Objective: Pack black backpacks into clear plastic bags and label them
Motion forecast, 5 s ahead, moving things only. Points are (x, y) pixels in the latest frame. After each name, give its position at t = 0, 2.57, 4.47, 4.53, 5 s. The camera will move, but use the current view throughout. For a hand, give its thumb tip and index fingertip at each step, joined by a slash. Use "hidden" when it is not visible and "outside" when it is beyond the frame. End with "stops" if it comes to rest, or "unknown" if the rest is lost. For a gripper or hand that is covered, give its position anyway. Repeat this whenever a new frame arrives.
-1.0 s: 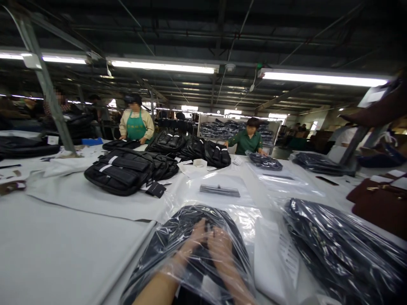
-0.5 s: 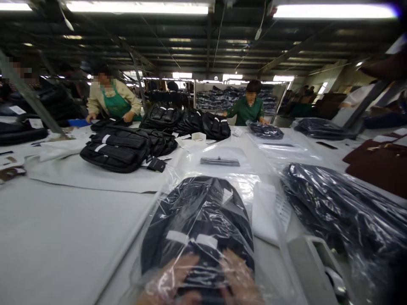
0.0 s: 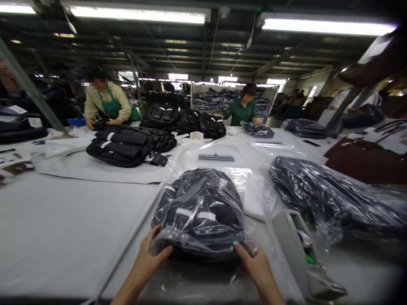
black backpack: (200, 214) (203, 212) (203, 212) (203, 212) (200, 225)
clear plastic bag: (200, 225) (198, 237) (197, 191) (197, 190) (194, 204)
left hand: (168, 241)/(158, 225) (190, 292)/(201, 284) (189, 160)/(189, 160) (183, 160)/(183, 160) (181, 185)/(180, 172)
right hand: (239, 241)/(244, 234) (214, 304)/(214, 280) (232, 166)/(239, 166) (232, 167)/(237, 167) (223, 175)/(227, 168)

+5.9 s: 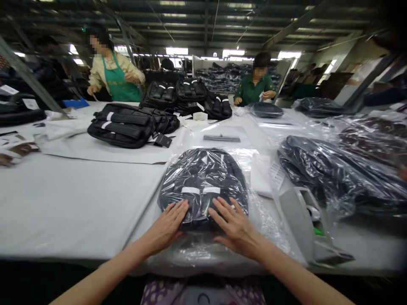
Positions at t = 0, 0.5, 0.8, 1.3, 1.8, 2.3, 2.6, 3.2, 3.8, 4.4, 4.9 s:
left hand: (183, 227)/(189, 206) (186, 235)/(196, 212) (202, 230)/(211, 220) (200, 234)/(212, 226) (201, 234)/(213, 226) (204, 238)/(217, 234) (205, 239)/(215, 235) (203, 239)/(215, 233) (200, 249)/(214, 236) (200, 252)/(213, 238) (201, 253)/(213, 238)
right hand: (219, 236)/(213, 211) (229, 232)/(223, 208) (229, 225)/(221, 222) (230, 260)/(223, 243) (231, 252)/(225, 248) (241, 247)/(232, 242) (234, 246)/(228, 244) (243, 243)/(234, 233) (257, 241)/(245, 233) (252, 256)/(236, 248) (245, 265)/(232, 254)

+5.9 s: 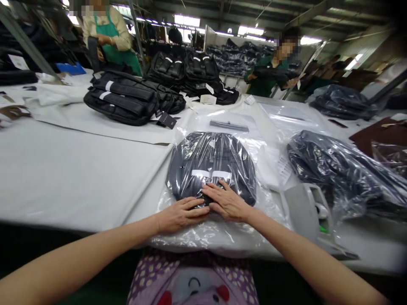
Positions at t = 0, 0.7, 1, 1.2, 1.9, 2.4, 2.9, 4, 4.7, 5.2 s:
clear plastic bag: (212, 185) (213, 187) (214, 186) (213, 186) (213, 183) (213, 183) (212, 184) (210, 184) (211, 173) (212, 171)
left hand: (194, 220)/(207, 218) (193, 221)/(215, 214) (211, 219)/(223, 205) (212, 221)/(223, 208) (212, 221)/(223, 208) (192, 251)/(198, 216) (177, 236)/(186, 232) (172, 221)/(180, 232) (186, 190)/(180, 203) (188, 181)/(182, 193)
right hand: (214, 207)/(205, 191) (246, 233)/(235, 224) (251, 236)/(240, 229) (248, 237)/(239, 231) (235, 219)/(231, 219) (236, 211)/(226, 204) (243, 219)/(236, 220) (237, 227)/(234, 229) (241, 198)/(236, 203) (235, 186)/(236, 197)

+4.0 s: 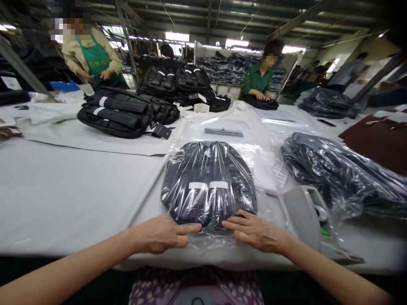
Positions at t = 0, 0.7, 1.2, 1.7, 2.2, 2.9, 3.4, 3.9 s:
clear plastic bag: (209, 195) (209, 183) stops
left hand: (171, 238)/(181, 249) (184, 204)/(179, 217) (187, 194)/(181, 206) (185, 197)/(175, 204) unknown
right hand: (239, 239)/(236, 242) (241, 208)/(237, 213) (234, 196)/(237, 207) (229, 195)/(235, 206) (232, 197)/(228, 200) (216, 196)/(229, 205) stops

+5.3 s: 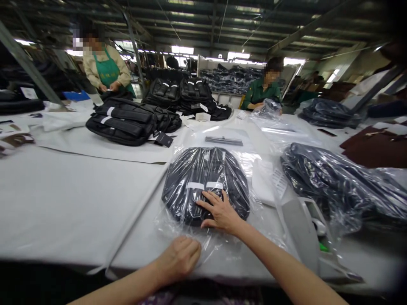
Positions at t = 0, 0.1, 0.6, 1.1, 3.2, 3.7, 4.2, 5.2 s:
clear plastic bag: (206, 199) (207, 202) (206, 202) (206, 194) (207, 185) stops
left hand: (199, 255)/(200, 252) (196, 256)/(199, 252) (190, 246)/(197, 240) (194, 234)/(199, 236) unknown
right hand: (202, 228)/(200, 201) (211, 242)/(209, 203) (226, 245)/(218, 239) (224, 239)/(216, 238) (204, 203)/(200, 197) (201, 202)/(203, 208) (203, 199)/(205, 207) (202, 199)/(204, 205)

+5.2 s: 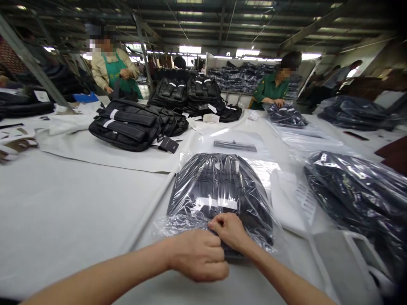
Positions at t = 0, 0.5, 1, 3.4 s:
left hand: (216, 272)/(212, 268) (229, 250)/(226, 246) (224, 247)/(234, 244) (235, 248)/(248, 241)
right hand: (211, 224)/(214, 232) (293, 228)/(271, 202) (291, 235)/(282, 234) outside

